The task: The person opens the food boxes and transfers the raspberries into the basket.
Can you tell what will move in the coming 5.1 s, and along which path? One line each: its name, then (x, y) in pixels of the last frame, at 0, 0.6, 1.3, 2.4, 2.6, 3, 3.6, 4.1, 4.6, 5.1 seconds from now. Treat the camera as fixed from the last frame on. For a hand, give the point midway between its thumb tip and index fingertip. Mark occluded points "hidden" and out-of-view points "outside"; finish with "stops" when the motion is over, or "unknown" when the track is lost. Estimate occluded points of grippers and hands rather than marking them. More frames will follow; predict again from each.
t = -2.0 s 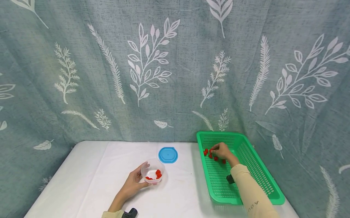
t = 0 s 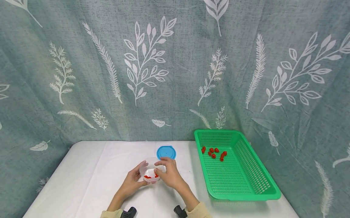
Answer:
red raspberry: hidden hidden hidden (152, 174) (152, 172) (150, 167) (151, 164) (159, 171) (200, 145) (221, 130)
right hand: (160, 166) (159, 166) (160, 169) (158, 172) (157, 171) (156, 166) (154, 162) (163, 170) (203, 145) (222, 131)

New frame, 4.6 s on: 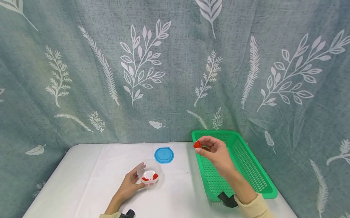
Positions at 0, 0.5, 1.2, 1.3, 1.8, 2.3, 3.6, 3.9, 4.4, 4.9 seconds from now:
red raspberry: (197, 145) (217, 131) (218, 148) (218, 151) (216, 158) stops
right hand: (199, 145) (218, 131) (219, 148) (219, 151) (218, 158) (214, 150) (156, 162) (155, 164) (150, 175) (152, 173)

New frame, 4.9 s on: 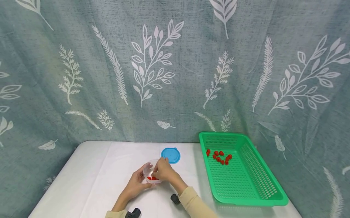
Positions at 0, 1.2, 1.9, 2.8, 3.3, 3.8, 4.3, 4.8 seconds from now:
red raspberry: hidden hidden (153, 173) (160, 159) (165, 158) (171, 159) (195, 150) (213, 140)
right hand: (159, 173) (161, 178) (159, 171) (164, 157) (168, 155) (174, 156) (197, 148) (215, 137)

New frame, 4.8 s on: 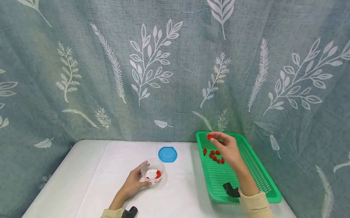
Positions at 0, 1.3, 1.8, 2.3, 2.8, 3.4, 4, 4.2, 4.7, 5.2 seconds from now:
red raspberry: (209, 137) (207, 146) (206, 154) stops
right hand: (212, 136) (209, 147) (208, 154) (208, 148) (197, 137) (167, 161) (160, 161) (157, 164) (154, 175) (155, 175)

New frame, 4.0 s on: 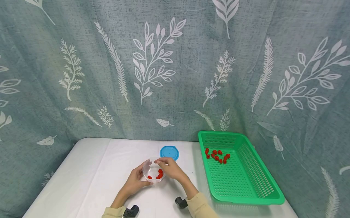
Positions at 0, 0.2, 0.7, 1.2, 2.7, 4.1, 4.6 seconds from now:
red raspberry: (150, 177) (150, 177) (150, 177) (149, 176) (151, 167) (163, 164) (171, 168)
right hand: (161, 160) (159, 163) (155, 174) (157, 174) (156, 165) (168, 163) (174, 167)

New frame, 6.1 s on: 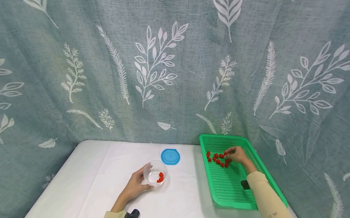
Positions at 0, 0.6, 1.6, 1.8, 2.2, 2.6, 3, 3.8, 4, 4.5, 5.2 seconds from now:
red raspberry: (225, 154) (224, 161) stops
red raspberry: (161, 174) (161, 174) (161, 174) (161, 174) (161, 174) (159, 177) (158, 177) (154, 175) (154, 174) (151, 169) (157, 161)
right hand: (228, 154) (219, 145) (168, 169) (165, 171) (162, 174) (163, 171) (163, 173) (159, 173) (159, 172) (156, 168) (161, 158)

